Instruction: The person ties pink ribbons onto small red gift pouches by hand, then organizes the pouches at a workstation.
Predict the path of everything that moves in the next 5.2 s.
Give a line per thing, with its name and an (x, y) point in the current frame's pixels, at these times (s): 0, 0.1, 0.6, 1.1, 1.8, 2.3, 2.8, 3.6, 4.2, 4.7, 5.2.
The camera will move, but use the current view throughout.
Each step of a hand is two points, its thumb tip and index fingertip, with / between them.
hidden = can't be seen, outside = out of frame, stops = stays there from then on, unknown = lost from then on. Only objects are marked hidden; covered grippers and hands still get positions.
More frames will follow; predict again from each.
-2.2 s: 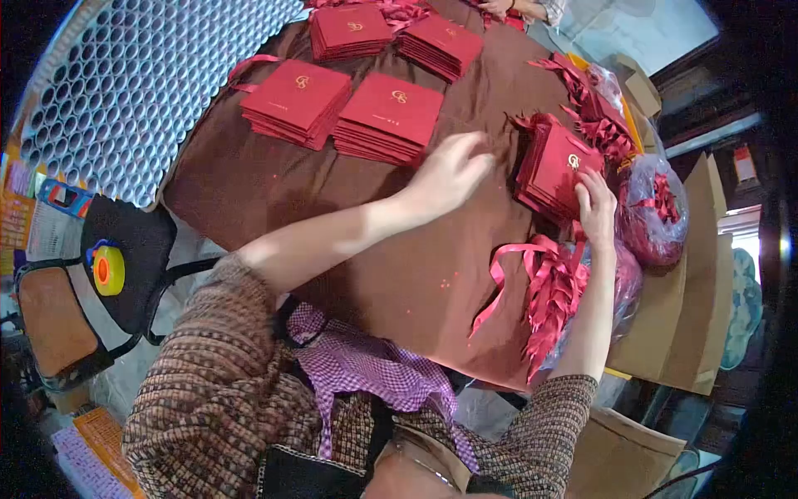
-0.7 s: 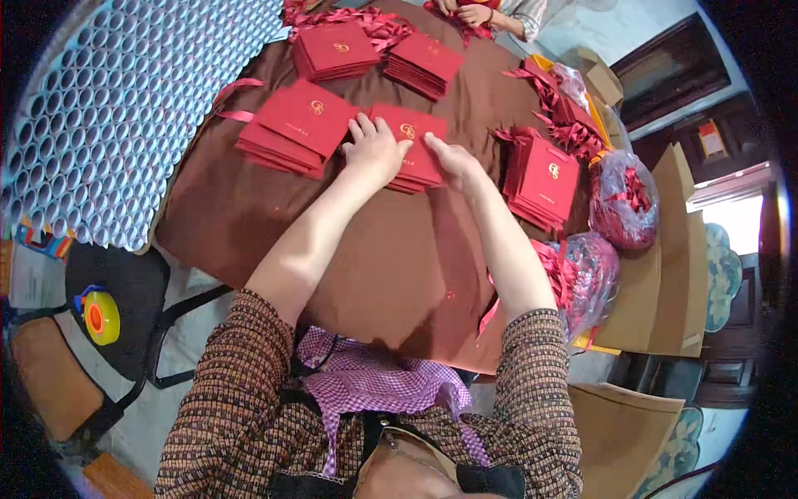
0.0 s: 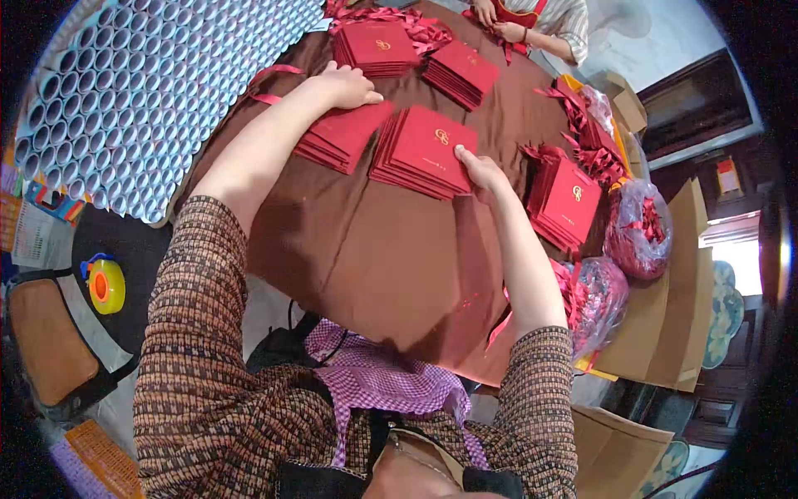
stack of red gift pouches: (425, 152) (424, 153) (424, 157) (435, 159) (465, 270) (473, 327) (518, 316) (388, 298) (392, 295) (399, 275) (405, 289)
red gift pouch with gold logo: (435, 146) (435, 147) (435, 148) (440, 153) (475, 270) (481, 333) (525, 328) (395, 296) (400, 294) (409, 273) (414, 291)
left hand: (378, 100)/(365, 94) (369, 99)/(354, 90) (419, 100)/(411, 101) (423, 147)/(382, 136) (443, 249)/(440, 241) (444, 312)/(443, 284) (392, 274)/(391, 260) (364, 288)/(349, 248) (372, 320)/(374, 273) (378, 309)/(379, 252) (380, 305)/(376, 256)
right hand: (454, 149)/(453, 163) (454, 149)/(451, 161) (454, 146)/(450, 166) (456, 148)/(454, 165) (492, 251)/(475, 253) (481, 320)/(480, 296) (495, 297)/(526, 283) (397, 306)/(388, 279) (392, 308)/(391, 278) (404, 292)/(399, 263) (423, 314)/(433, 291)

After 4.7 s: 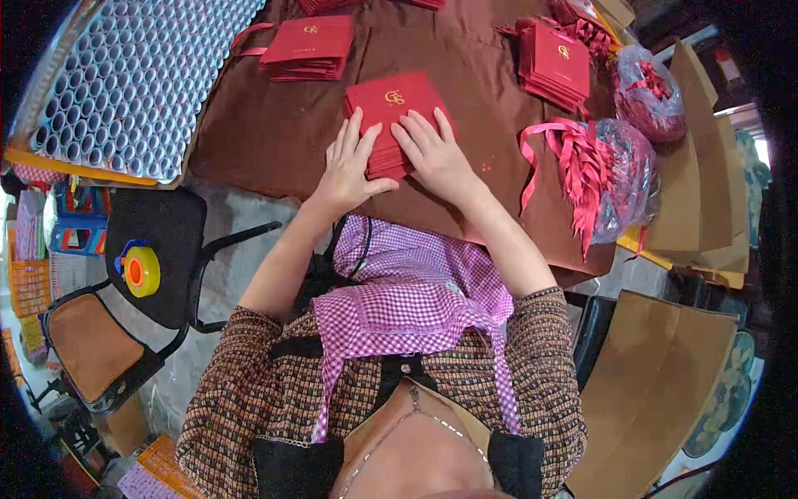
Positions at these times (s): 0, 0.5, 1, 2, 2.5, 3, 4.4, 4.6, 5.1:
stack of red gift pouches: (394, 125) (398, 125) (401, 132) (417, 133) stops
red gift pouch with gold logo: (398, 110) (398, 110) (401, 115) (493, 173) (491, 226) stops
pink satin ribbon: (527, 155) (527, 155) (527, 155) (548, 195) (536, 194) stops
left hand: (394, 184)/(377, 125) (391, 172)/(372, 122) (404, 92)/(388, 77) (497, 135)/(497, 128) (493, 193)/(498, 183) (492, 196)/(496, 180) stops
right hand: (415, 160)/(398, 126) (436, 171)/(435, 137) (541, 211)/(536, 196) (570, 213)/(572, 211) (518, 204)/(521, 201) (511, 204)/(514, 203) (504, 198)/(509, 199) stops

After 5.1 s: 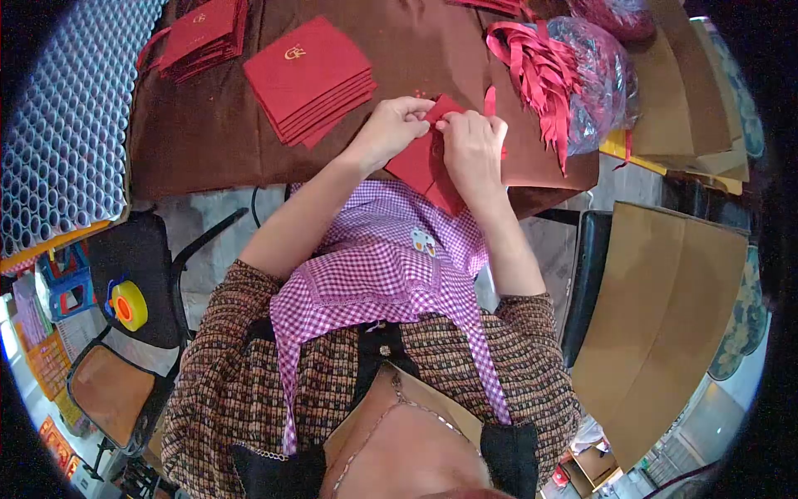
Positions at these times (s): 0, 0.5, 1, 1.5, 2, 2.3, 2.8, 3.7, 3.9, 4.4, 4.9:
pink satin ribbon: (490, 106) (489, 103) (489, 103) (497, 106) (500, 113) (503, 108) (503, 110) (504, 118) (504, 116) (500, 111) (501, 108)
right hand: (444, 125)/(450, 123) (448, 126)/(455, 127) (449, 121)/(455, 125) (445, 125)/(451, 131) (447, 119)/(454, 126) (457, 118)/(465, 125) (455, 120)/(461, 125) (447, 118)/(454, 122) (446, 119)/(453, 123) (445, 118)/(452, 126) (455, 113)/(462, 116)

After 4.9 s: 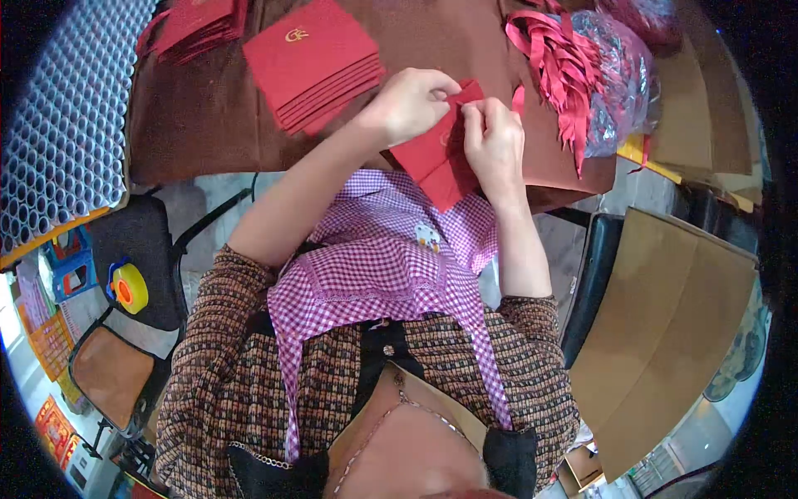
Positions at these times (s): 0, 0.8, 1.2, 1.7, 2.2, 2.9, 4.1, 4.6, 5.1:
red gift pouch with gold logo: (445, 145) (438, 151) (436, 149) (435, 148) (434, 149) (435, 153) (439, 150) (436, 149) (436, 161)
pink satin ribbon: (519, 104) (525, 127) (523, 114) (520, 110) (520, 107) (519, 116) (470, 105) (459, 118) (527, 157)
left hand: (443, 104)/(449, 89) (439, 112)/(453, 102) (438, 113)/(455, 102) (439, 111)/(455, 99) (440, 111)/(455, 101) (448, 109)/(459, 100) (438, 105)/(446, 97) (436, 108)/(442, 95) (443, 119)/(453, 107)
right hand: (469, 106)/(476, 110) (479, 119)/(483, 124) (479, 121)/(482, 122) (473, 117)/(476, 118) (464, 115)/(470, 120) (464, 114)/(470, 120) (481, 114)/(486, 100) (467, 125)/(474, 127) (461, 125)/(471, 129)

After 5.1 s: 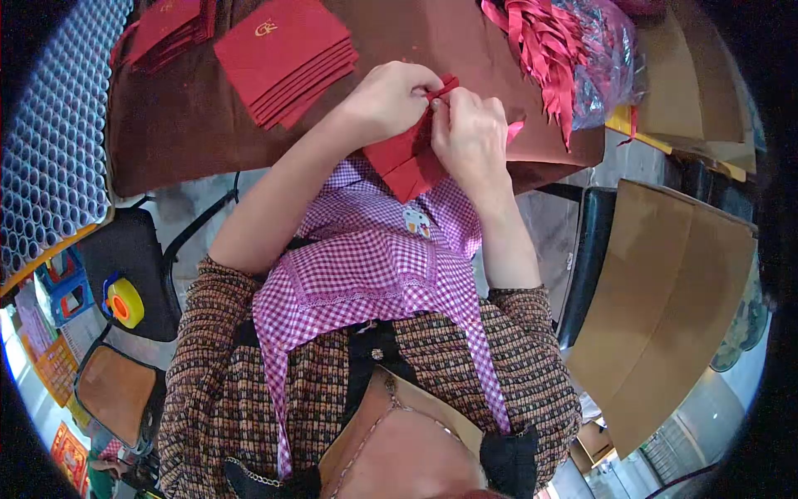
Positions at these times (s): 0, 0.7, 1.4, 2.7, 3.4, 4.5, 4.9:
red gift pouch with gold logo: (416, 142) (417, 144) (426, 148) (447, 123) (453, 139) (445, 130) (444, 119)
pink satin ribbon: (511, 131) (515, 141) (487, 151) (488, 91) (489, 100) (499, 112) (463, 89)
left hand: (421, 99)/(431, 86) (421, 98)/(424, 92) (421, 92)/(419, 90) (380, 56)/(392, 61) (429, 109)/(423, 97) (395, 100)/(400, 95) (392, 99)/(396, 90)
right hand: (440, 104)/(451, 107) (435, 110)/(446, 106) (449, 93)/(449, 85) (503, 96)/(506, 93) (506, 96)/(502, 85) (569, 148)/(557, 134) (432, 127)/(433, 114)

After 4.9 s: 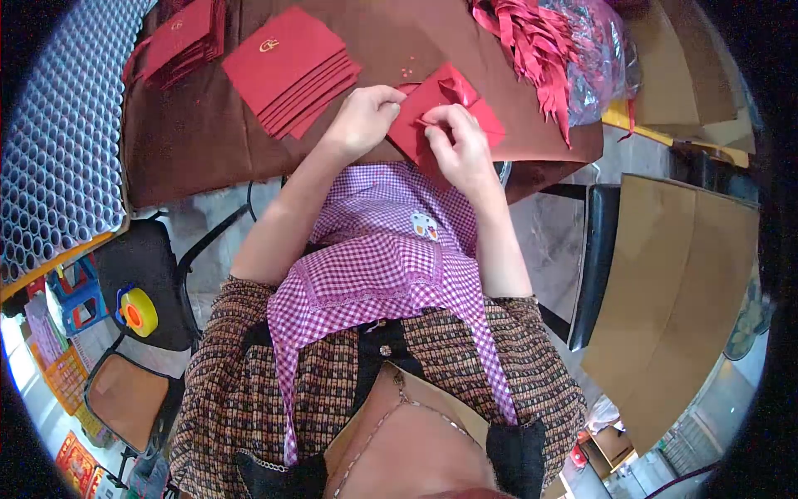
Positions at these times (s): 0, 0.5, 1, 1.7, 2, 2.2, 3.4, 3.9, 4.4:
red gift pouch with gold logo: (444, 124) (444, 121) (446, 120) (455, 122) (458, 125) (459, 126) (439, 119) (441, 150) (432, 164)
pink satin ribbon: (459, 92) (457, 88) (455, 83) (437, 87) (437, 89) (434, 93) (421, 101) (432, 136) (425, 149)
left hand: (394, 107)/(397, 98) (398, 108)/(402, 96) (401, 109)/(405, 96) (407, 113)/(411, 105) (409, 116)/(414, 109) (411, 121)/(418, 114) (404, 109)/(407, 95) (408, 129)/(417, 124) (407, 151)/(412, 147)
right hand: (432, 130)/(432, 118) (426, 120)/(430, 114) (427, 116)/(433, 106) (424, 116)/(425, 109) (429, 118)/(433, 108) (428, 117)/(431, 108) (451, 99)/(439, 77) (444, 125)/(440, 120) (437, 141)/(437, 138)

